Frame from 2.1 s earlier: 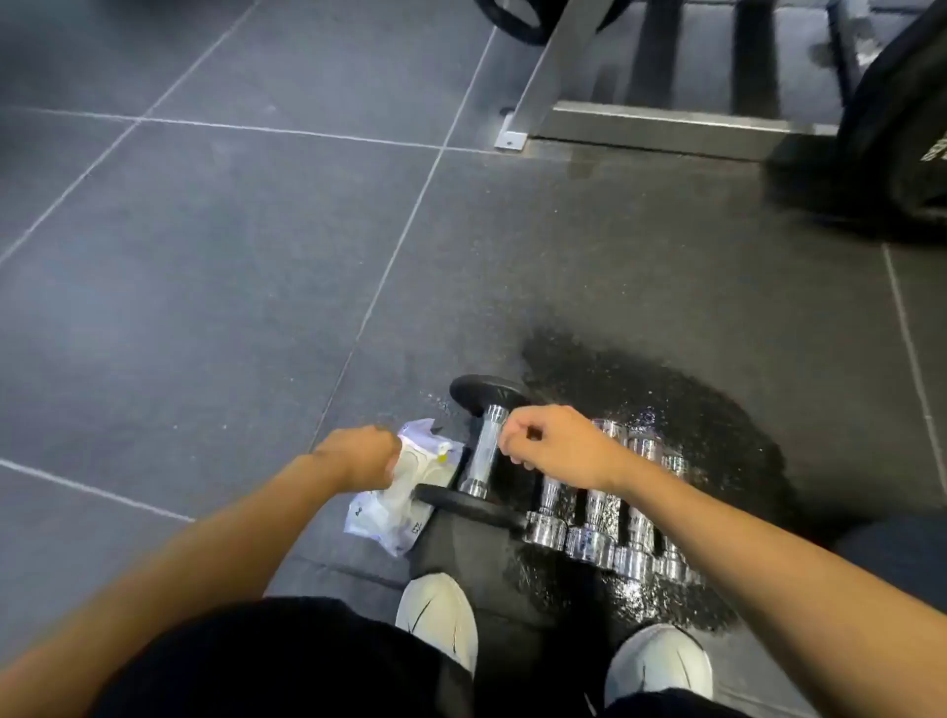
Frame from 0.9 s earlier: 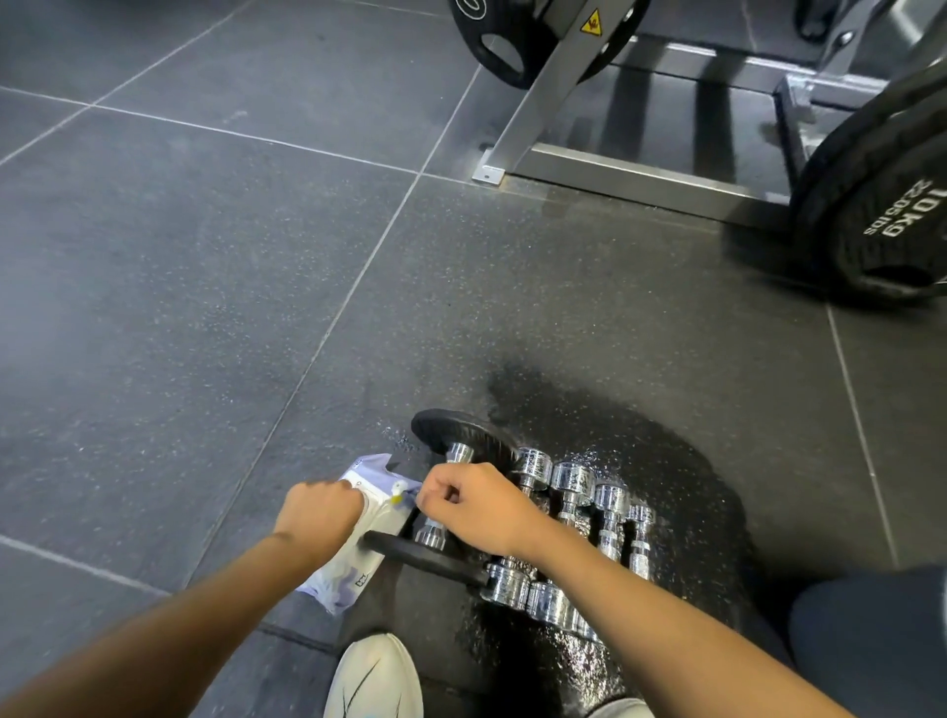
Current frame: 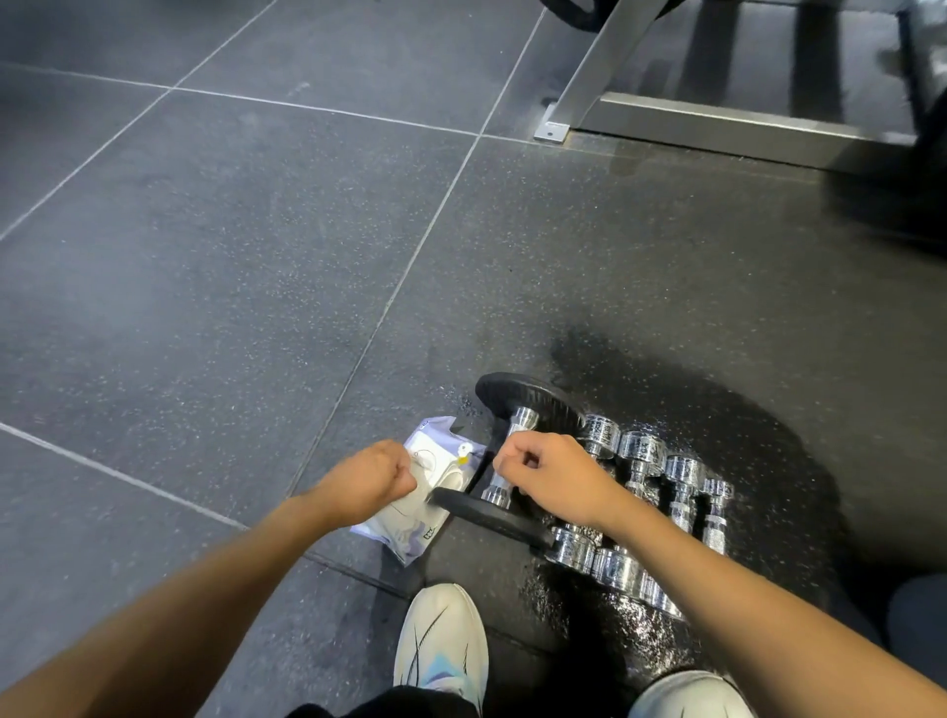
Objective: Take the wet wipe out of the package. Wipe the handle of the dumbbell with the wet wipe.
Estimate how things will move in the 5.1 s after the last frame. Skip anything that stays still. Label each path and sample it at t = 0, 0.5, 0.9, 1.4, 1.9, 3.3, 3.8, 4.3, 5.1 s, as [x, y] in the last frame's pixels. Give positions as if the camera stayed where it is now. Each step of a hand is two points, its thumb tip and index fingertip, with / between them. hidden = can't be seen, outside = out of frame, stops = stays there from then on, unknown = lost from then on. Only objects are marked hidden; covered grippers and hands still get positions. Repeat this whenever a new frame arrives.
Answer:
white wet wipe: hidden [410, 434] [511, 424] [533, 447] [524, 462] [528, 455] [517, 446] [517, 444] [514, 461]
left hand: [407, 476]/[396, 482] [394, 374]/[408, 384] [500, 342]/[502, 358] [515, 433]/[506, 428] [498, 453]/[491, 432] [492, 441]/[487, 413] [482, 420]/[484, 395] [505, 445]/[498, 437] [504, 466]/[505, 474]
right hand: [499, 461]/[517, 480] [499, 445]/[496, 453] [542, 390]/[536, 395] [588, 427]/[580, 444] [587, 438]/[575, 448] [576, 431]/[560, 426] [557, 446]/[566, 440] [516, 448]/[526, 428] [506, 483]/[498, 485]

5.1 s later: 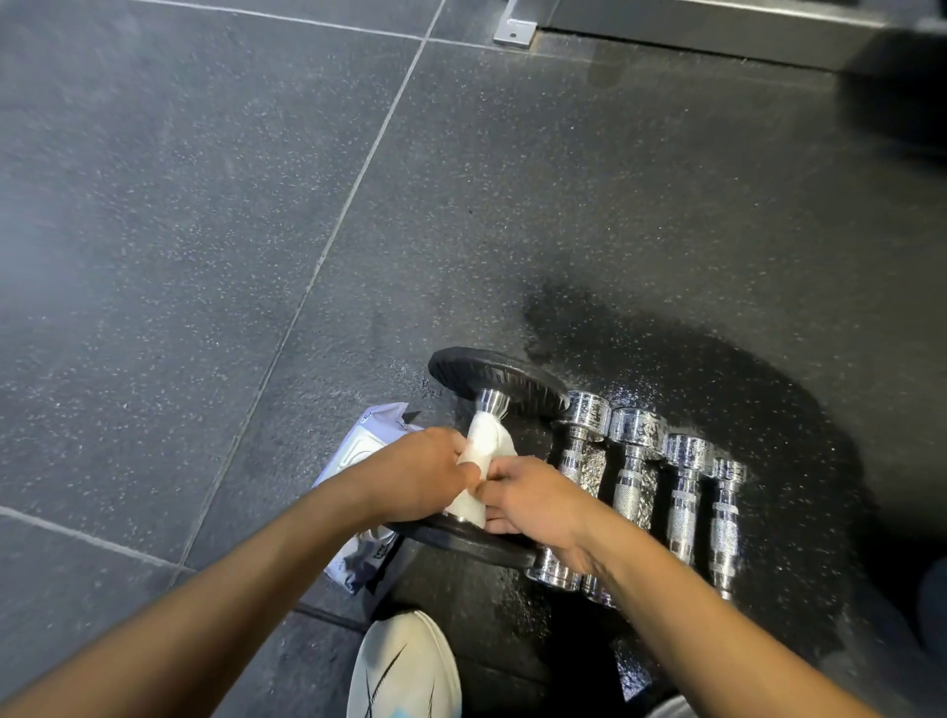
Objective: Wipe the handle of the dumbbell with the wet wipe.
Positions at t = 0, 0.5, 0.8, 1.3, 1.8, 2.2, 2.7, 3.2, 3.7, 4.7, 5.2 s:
white wet wipe: [481, 460] [476, 456] [471, 489] [486, 422] [466, 490] [469, 473] [481, 458] [466, 486] [465, 485] [466, 486] [490, 432]
left hand: [468, 470]/[470, 480] [449, 459]/[474, 468] [472, 488]/[424, 494] [471, 409]/[457, 390] [424, 497]/[420, 491] [460, 458]/[456, 470] [462, 456]/[467, 440] [428, 492]/[436, 481] [426, 489]/[431, 483] [429, 490]/[428, 476] [443, 430]/[441, 428]
right hand: [473, 489]/[463, 491] [491, 481]/[460, 467] [478, 507]/[493, 530] [504, 414]/[491, 411] [480, 502]/[491, 513] [493, 489]/[484, 489] [495, 461]/[499, 463] [483, 503]/[492, 503] [484, 510]/[493, 507] [485, 514]/[492, 496] [516, 448]/[525, 452]

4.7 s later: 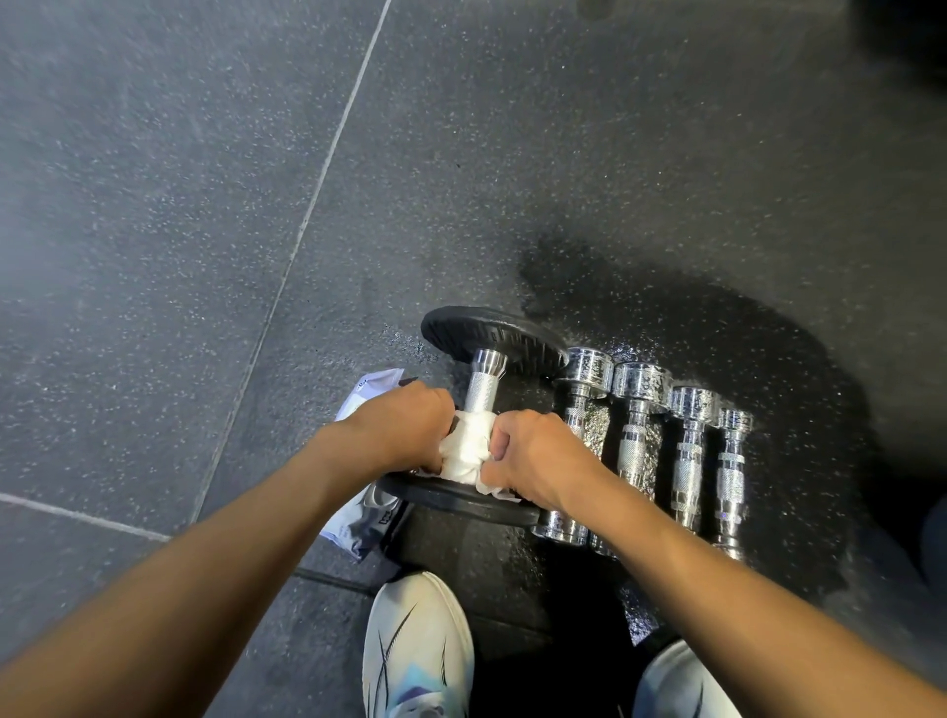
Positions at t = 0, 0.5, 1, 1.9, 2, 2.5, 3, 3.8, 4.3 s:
white wet wipe: [468, 449] [489, 393] [491, 371] [494, 373] [492, 384] [491, 363] [493, 390] [494, 371] [474, 461]
left hand: [430, 454]/[428, 440] [441, 394]/[438, 392] [446, 366]/[450, 380] [452, 366]/[446, 392] [452, 375]/[439, 396] [442, 357]/[441, 382] [452, 384]/[451, 406] [457, 369]/[459, 391] [426, 463]/[426, 474]
right hand: [488, 474]/[494, 457] [517, 408]/[526, 411] [526, 387]/[512, 397] [525, 400]/[504, 393] [514, 408]/[498, 407] [534, 390]/[514, 384] [508, 413]/[489, 408] [514, 390]/[496, 394] [493, 460]/[497, 481]

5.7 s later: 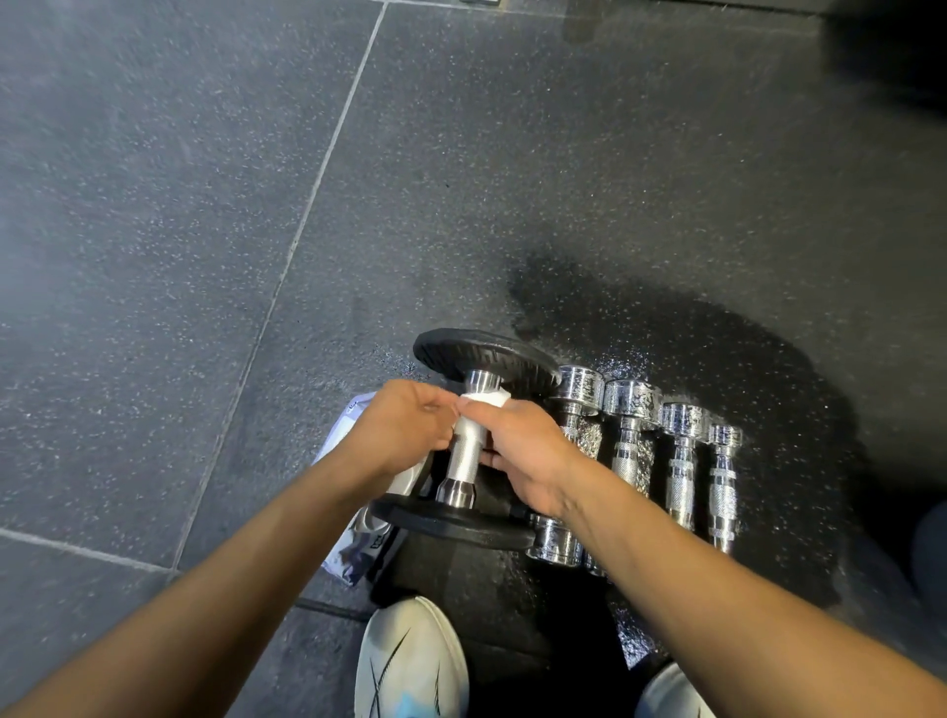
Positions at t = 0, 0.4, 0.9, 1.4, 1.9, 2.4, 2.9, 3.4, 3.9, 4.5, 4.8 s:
white wet wipe: [482, 404] [477, 416] [461, 472] [463, 480] [462, 484] [459, 484] [463, 481] [458, 479] [471, 458] [473, 408] [463, 466]
left hand: [453, 413]/[466, 417] [447, 422]/[455, 423] [419, 482]/[416, 489] [416, 457]/[414, 467] [432, 473]/[444, 469] [438, 464]/[452, 465] [444, 458]/[461, 464] [436, 444]/[445, 440] [465, 463]/[455, 406] [477, 391]/[466, 405] [469, 452]/[437, 476]
right hand: [458, 402]/[448, 414] [450, 417]/[457, 424] [454, 483]/[493, 501] [451, 497]/[461, 483] [466, 501]/[488, 459] [483, 497]/[473, 475] [488, 493]/[492, 458] [482, 512]/[473, 481] [472, 473]/[489, 442] [473, 393]/[471, 401] [460, 461]/[467, 466]

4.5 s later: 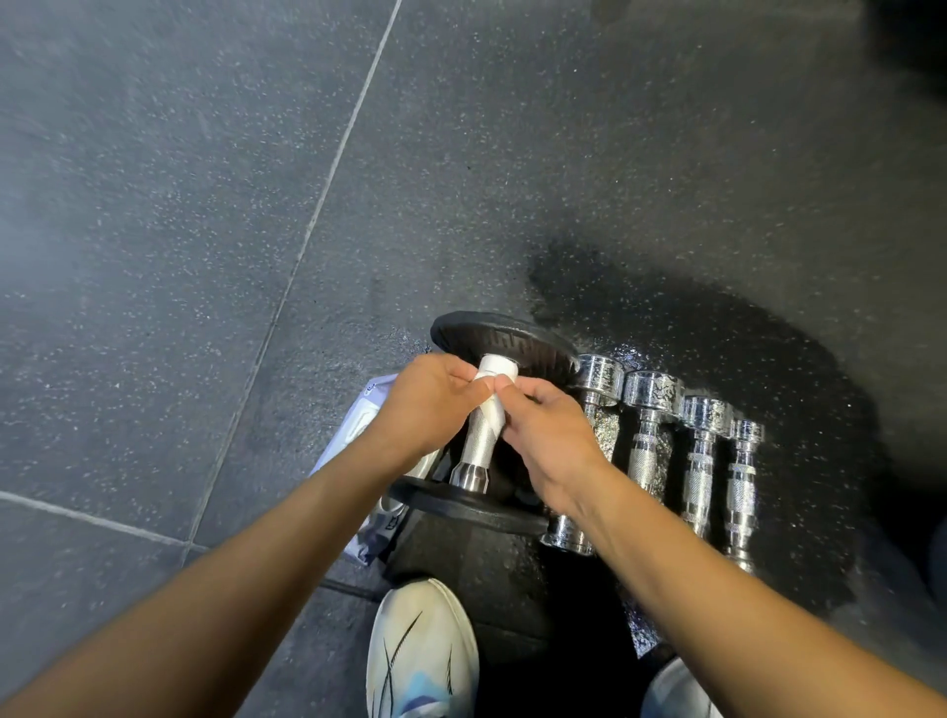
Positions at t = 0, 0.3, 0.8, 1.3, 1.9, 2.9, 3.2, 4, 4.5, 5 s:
white wet wipe: [493, 394] [482, 452] [488, 457] [481, 439] [490, 470] [489, 413] [482, 439] [487, 388] [466, 406] [486, 429]
left hand: [497, 377]/[485, 391] [488, 438]/[455, 461] [481, 465]/[463, 472] [462, 473]/[463, 478] [435, 468]/[441, 479] [434, 475]/[423, 490] [428, 474]/[431, 491] [428, 478]/[430, 492] [421, 468]/[422, 486] [424, 471]/[425, 487]
right hand: [494, 379]/[490, 387] [479, 447]/[485, 451] [491, 471]/[506, 465] [463, 451]/[473, 449] [500, 478]/[498, 482] [516, 394]/[485, 391] [509, 446]/[480, 423] [514, 395]/[502, 381] [486, 415]/[472, 403] [495, 424]/[492, 434]

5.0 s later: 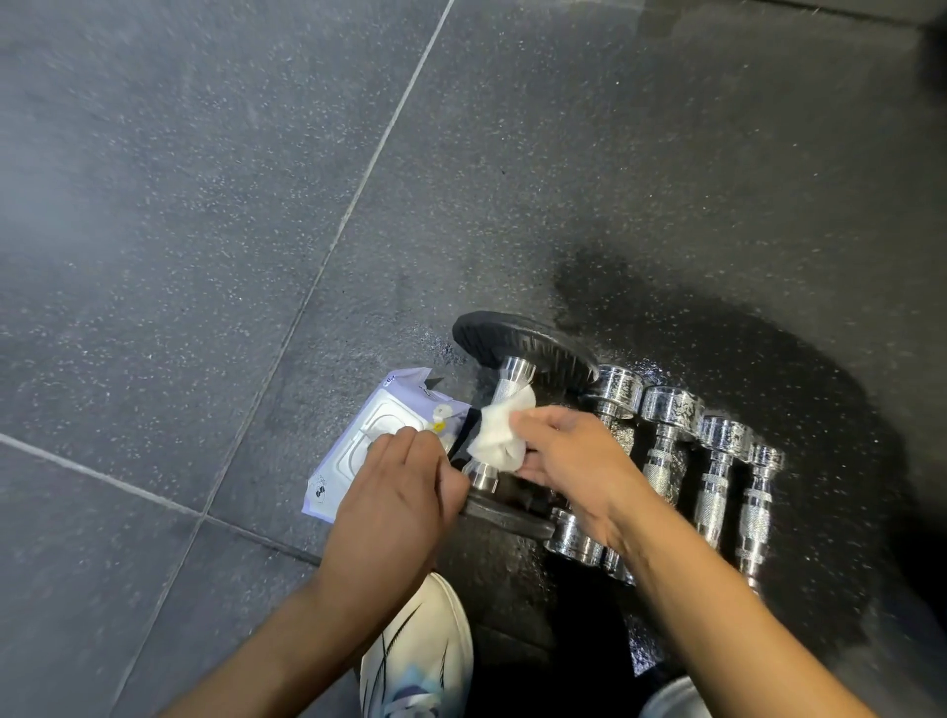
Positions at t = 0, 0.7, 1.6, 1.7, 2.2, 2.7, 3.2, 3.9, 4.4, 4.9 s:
white wet wipe: [500, 429] [485, 432] [485, 443] [486, 443] [521, 403] [482, 418] [479, 385] [480, 425] [507, 382] [533, 382]
left hand: [436, 464]/[437, 480] [436, 465]/[434, 484] [441, 459]/[434, 477] [441, 462]/[436, 479] [436, 465]/[434, 479] [429, 463]/[432, 482] [438, 462]/[431, 480] [434, 461]/[431, 482] [419, 450]/[429, 480] [431, 461]/[429, 480]
right hand: [510, 425]/[506, 435] [504, 452]/[489, 440] [442, 469]/[470, 470] [447, 469]/[476, 476] [508, 408]/[503, 401] [487, 439]/[474, 424] [503, 415]/[506, 402] [489, 447]/[461, 425] [521, 422]/[521, 370] [518, 380]/[496, 396]

